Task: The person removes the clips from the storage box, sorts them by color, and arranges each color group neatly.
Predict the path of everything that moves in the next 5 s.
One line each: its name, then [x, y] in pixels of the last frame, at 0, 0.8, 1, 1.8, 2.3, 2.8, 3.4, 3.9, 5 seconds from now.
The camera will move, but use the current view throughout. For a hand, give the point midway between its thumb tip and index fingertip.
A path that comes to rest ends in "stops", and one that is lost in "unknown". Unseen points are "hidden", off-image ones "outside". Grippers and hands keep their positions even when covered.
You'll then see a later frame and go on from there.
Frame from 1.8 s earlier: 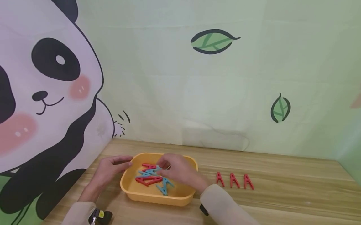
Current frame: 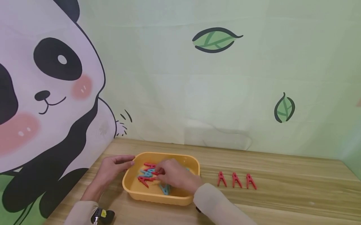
red plastic clip: [157, 176] [179, 167] [187, 165] [216, 177] [220, 188] [221, 193] [221, 193] [224, 197] [225, 196]
right hand: [156, 171] [177, 163] [184, 162] [211, 173] [214, 183] [215, 188] [217, 186] stops

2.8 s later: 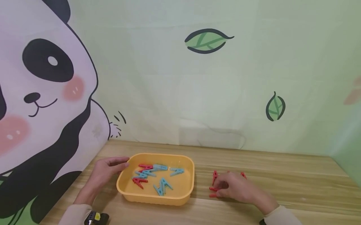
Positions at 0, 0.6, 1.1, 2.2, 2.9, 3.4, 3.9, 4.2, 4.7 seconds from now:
right hand: [210, 187] [212, 185] [211, 185] [210, 183] [210, 183] [210, 181] [196, 162] [179, 162] [165, 166]

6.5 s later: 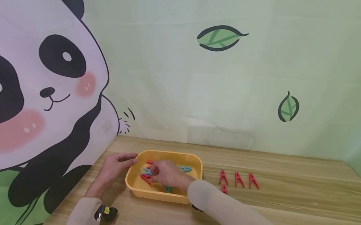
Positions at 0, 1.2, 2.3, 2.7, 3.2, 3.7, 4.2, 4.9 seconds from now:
red plastic clip: [147, 179] [150, 177] [187, 167] [209, 171] [228, 181] [237, 190] [243, 196] [243, 195]
right hand: [150, 172] [152, 173] [189, 166] [207, 170] [225, 179] [234, 187] [239, 193] [237, 191]

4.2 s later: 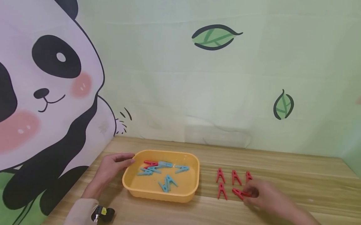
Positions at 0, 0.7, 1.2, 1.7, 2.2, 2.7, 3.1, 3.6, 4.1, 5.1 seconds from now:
right hand: [236, 191] [233, 189] [232, 187] [231, 185] [213, 169] [188, 162] [175, 160] [161, 151] [153, 141] [148, 154]

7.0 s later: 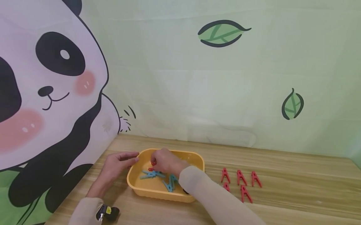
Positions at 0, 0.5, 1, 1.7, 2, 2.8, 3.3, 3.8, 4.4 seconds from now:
red plastic clip: [153, 166] [150, 157] [157, 151] [176, 171] [189, 176] [229, 176] [247, 182] [256, 191] [258, 196]
right hand: [153, 163] [150, 154] [155, 148] [174, 167] [185, 172] [222, 171] [238, 176] [246, 185] [248, 189]

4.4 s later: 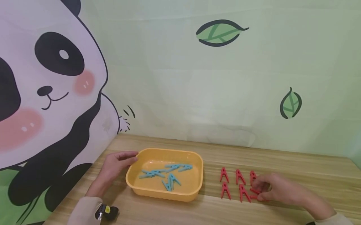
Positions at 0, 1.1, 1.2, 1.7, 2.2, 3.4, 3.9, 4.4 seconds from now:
right hand: [247, 188] [252, 187] [251, 186] [253, 186] [253, 185] [233, 163] [203, 156] [179, 164]

